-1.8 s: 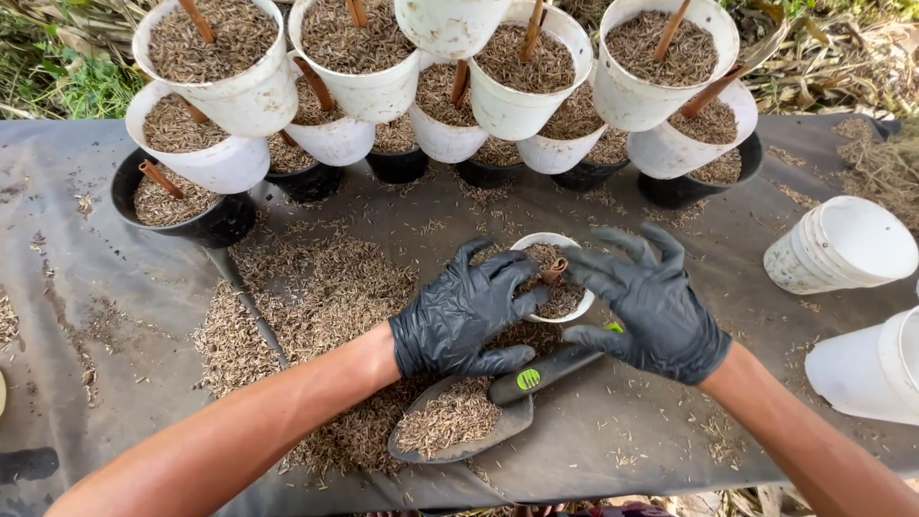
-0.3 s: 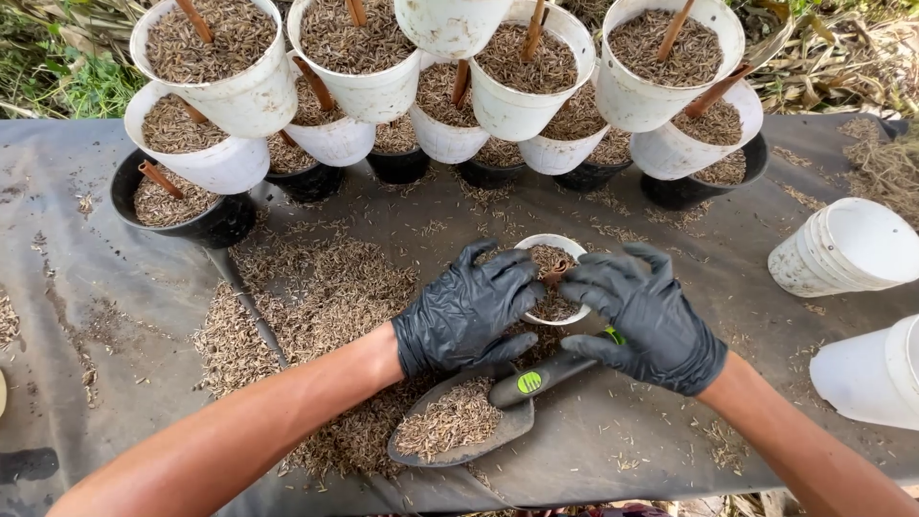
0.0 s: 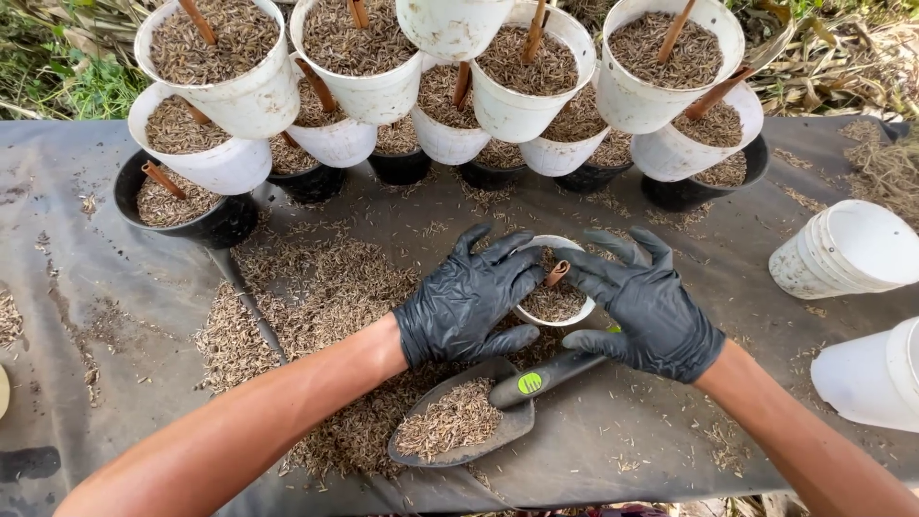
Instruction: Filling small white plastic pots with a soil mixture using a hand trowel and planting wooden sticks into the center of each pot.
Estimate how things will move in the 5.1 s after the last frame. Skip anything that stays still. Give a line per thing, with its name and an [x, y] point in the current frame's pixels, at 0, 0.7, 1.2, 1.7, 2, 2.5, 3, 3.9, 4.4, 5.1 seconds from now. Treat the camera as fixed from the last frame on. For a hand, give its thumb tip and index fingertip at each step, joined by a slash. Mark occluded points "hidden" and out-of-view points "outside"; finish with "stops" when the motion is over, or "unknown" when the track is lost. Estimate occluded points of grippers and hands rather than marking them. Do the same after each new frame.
small white pot with soil and a wooden stick: [554, 281] [555, 279] [555, 279] [553, 279] [554, 279] [554, 279] [552, 278] [558, 278] [556, 280] [601, 240]
left hand: [544, 335]/[539, 279] [546, 349]/[532, 309] [549, 343]/[536, 304] [546, 343]/[532, 308] [545, 346]/[532, 311] [544, 350]/[525, 321] [547, 350]/[520, 324] [551, 325]/[562, 258] [530, 320]/[537, 259] [438, 265]/[440, 242]
right hand: [559, 347]/[559, 270] [563, 355]/[562, 300] [553, 348]/[548, 293] [562, 350]/[565, 304] [562, 344]/[568, 307] [559, 346]/[569, 312] [551, 352]/[562, 313] [566, 337]/[567, 265] [586, 317]/[585, 269] [629, 277]/[638, 253]

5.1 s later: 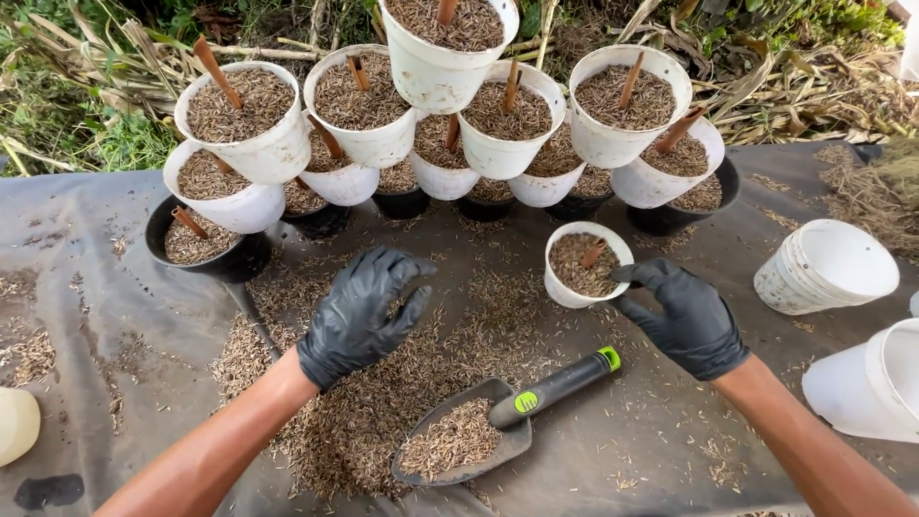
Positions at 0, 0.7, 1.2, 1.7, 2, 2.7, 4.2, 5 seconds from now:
small white pot with soil and a wooden stick: [586, 266] [709, 262] [722, 273] stops
hand trowel with black and green handle: [503, 414] [503, 414] [503, 414] [503, 414] [553, 384] [416, 287] [336, 275] [387, 290]
left hand: [433, 292]/[435, 272] [428, 297]/[429, 278] [420, 301]/[426, 273] [512, 422]/[510, 351] [555, 405]/[537, 386] [428, 291]/[419, 252] [354, 291]/[334, 260] [399, 313]/[393, 311]
right hand: [617, 299]/[624, 277] [717, 305]/[736, 291] [700, 322]/[723, 292] [539, 286]/[554, 268] [585, 271]/[594, 234] [534, 275]/[547, 241] [552, 363]/[574, 301] [686, 397]/[703, 341]

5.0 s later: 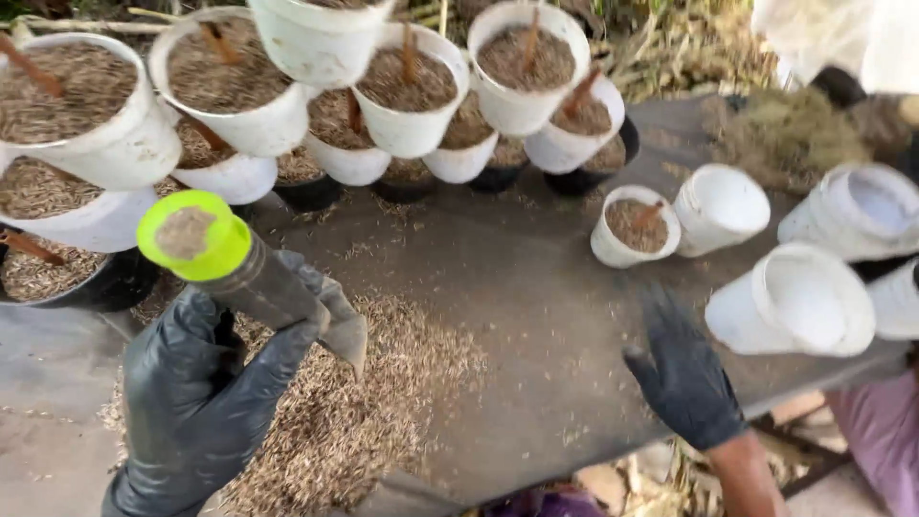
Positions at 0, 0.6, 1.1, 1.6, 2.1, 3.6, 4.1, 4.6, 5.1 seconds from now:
hand trowel with black and green handle: [294, 299] [300, 303] [290, 298] [274, 299] [306, 289] [145, 321] [69, 340] [65, 352] [54, 359]
left hand: [311, 323]/[304, 322] [312, 331]/[286, 296] [310, 317]/[280, 269] [282, 306]/[262, 263] [322, 294]/[300, 276] [166, 334]/[130, 301] [100, 348]/[59, 306] [89, 362]/[49, 327] [83, 372]/[39, 344]
right hand: [613, 348]/[622, 293] [672, 376]/[677, 327] [634, 386]/[668, 326] [559, 443]/[599, 361] [478, 488]/[497, 361] [435, 301]/[418, 246] [393, 268]/[377, 225] [341, 271]/[326, 234] [352, 258]/[342, 223]

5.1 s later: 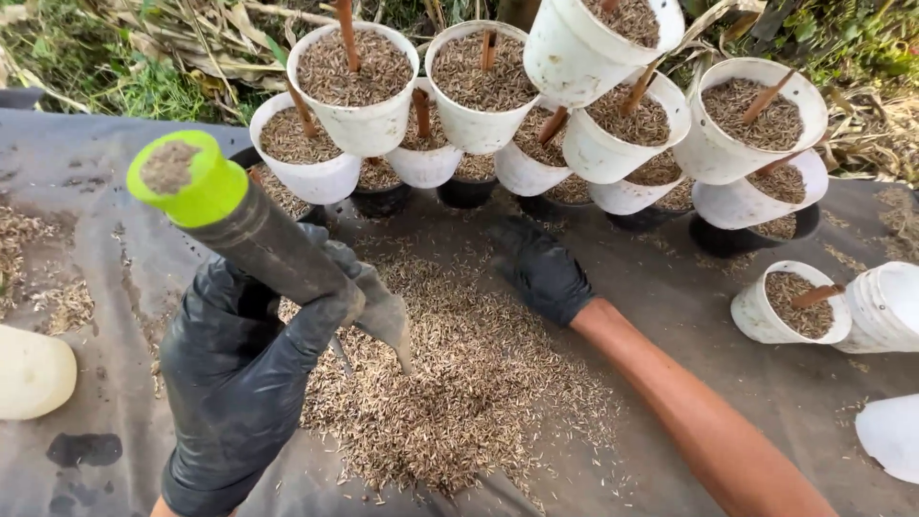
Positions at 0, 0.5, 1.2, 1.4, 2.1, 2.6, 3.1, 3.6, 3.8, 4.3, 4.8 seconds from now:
hand trowel with black and green handle: [327, 284] [331, 294] [332, 307] [326, 310] [261, 317] [230, 333] [204, 358] [196, 365] [198, 367] [228, 358] [280, 321]
left hand: [345, 301]/[323, 269] [346, 312]/[331, 296] [344, 321]/[333, 301] [348, 324]/[346, 326] [281, 336]/[250, 303] [243, 348]/[190, 307] [217, 383]/[153, 335] [219, 391]/[174, 352] [206, 393]/[171, 334] [242, 380]/[205, 338] [298, 339]/[277, 310]
right hand: [493, 261]/[489, 227] [517, 287]/[512, 249] [459, 243]/[449, 206] [452, 245]/[440, 211] [392, 283]/[368, 261] [338, 298]/[310, 258] [304, 321]/[300, 291] [324, 302]/[332, 295] [336, 259]/[336, 247] [322, 307]/[310, 285] [417, 262]/[416, 223]

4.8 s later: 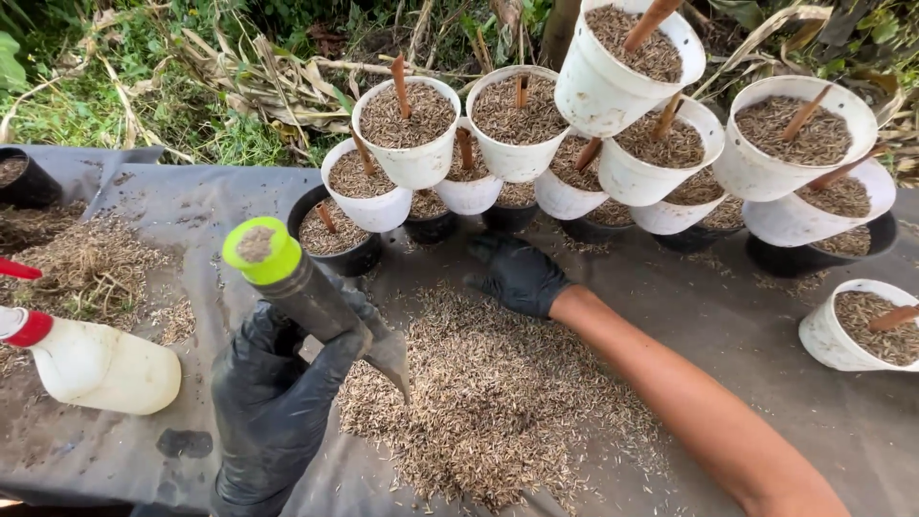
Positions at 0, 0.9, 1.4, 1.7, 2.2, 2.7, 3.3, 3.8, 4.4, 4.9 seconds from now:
hand trowel with black and green handle: [342, 325] [312, 334] [335, 334] [336, 332] [375, 318] [383, 309] [413, 292] [462, 288] [466, 276] [447, 299]
left hand: [356, 340]/[340, 315] [318, 347]/[294, 315] [340, 347]/[320, 321] [344, 349]/[322, 324] [381, 326]/[368, 309] [392, 317]/[384, 291] [420, 299]/[416, 266] [470, 297]/[467, 259] [482, 288]/[491, 241] [503, 320]/[512, 308]
right hand: [463, 279]/[463, 244] [415, 263]/[413, 263] [439, 287]/[440, 260] [432, 291]/[425, 279] [453, 297]/[431, 278] [529, 268]/[510, 249] [505, 358]/[479, 316] [558, 429]/[548, 350] [507, 342]/[509, 341] outside

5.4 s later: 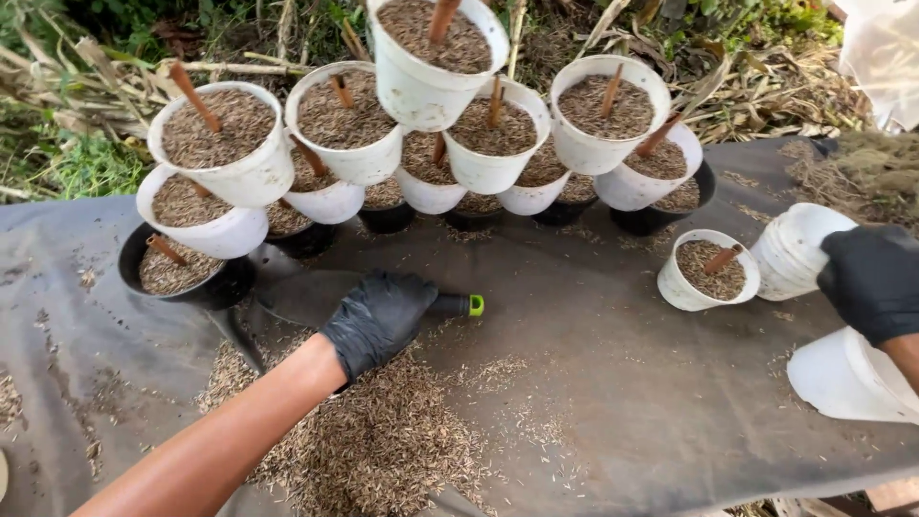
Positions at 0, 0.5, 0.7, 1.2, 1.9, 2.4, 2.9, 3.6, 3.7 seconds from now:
hand trowel with black and green handle: [362, 299] [355, 303] [355, 308] [354, 306] [351, 272] [589, 303] [615, 425] [437, 419] [426, 421]
small white pot with drainage holes: [703, 251] [652, 244] [476, 354] [466, 354] [466, 354] [478, 346] [476, 310] stops
left hand: [416, 306]/[421, 302] [381, 307]/[377, 289] [321, 323]/[331, 295] [303, 381]/[302, 341] [293, 386]/[301, 351] [456, 370]/[449, 360] [358, 334]/[351, 294] [364, 371]/[384, 341] [374, 372]/[392, 340]

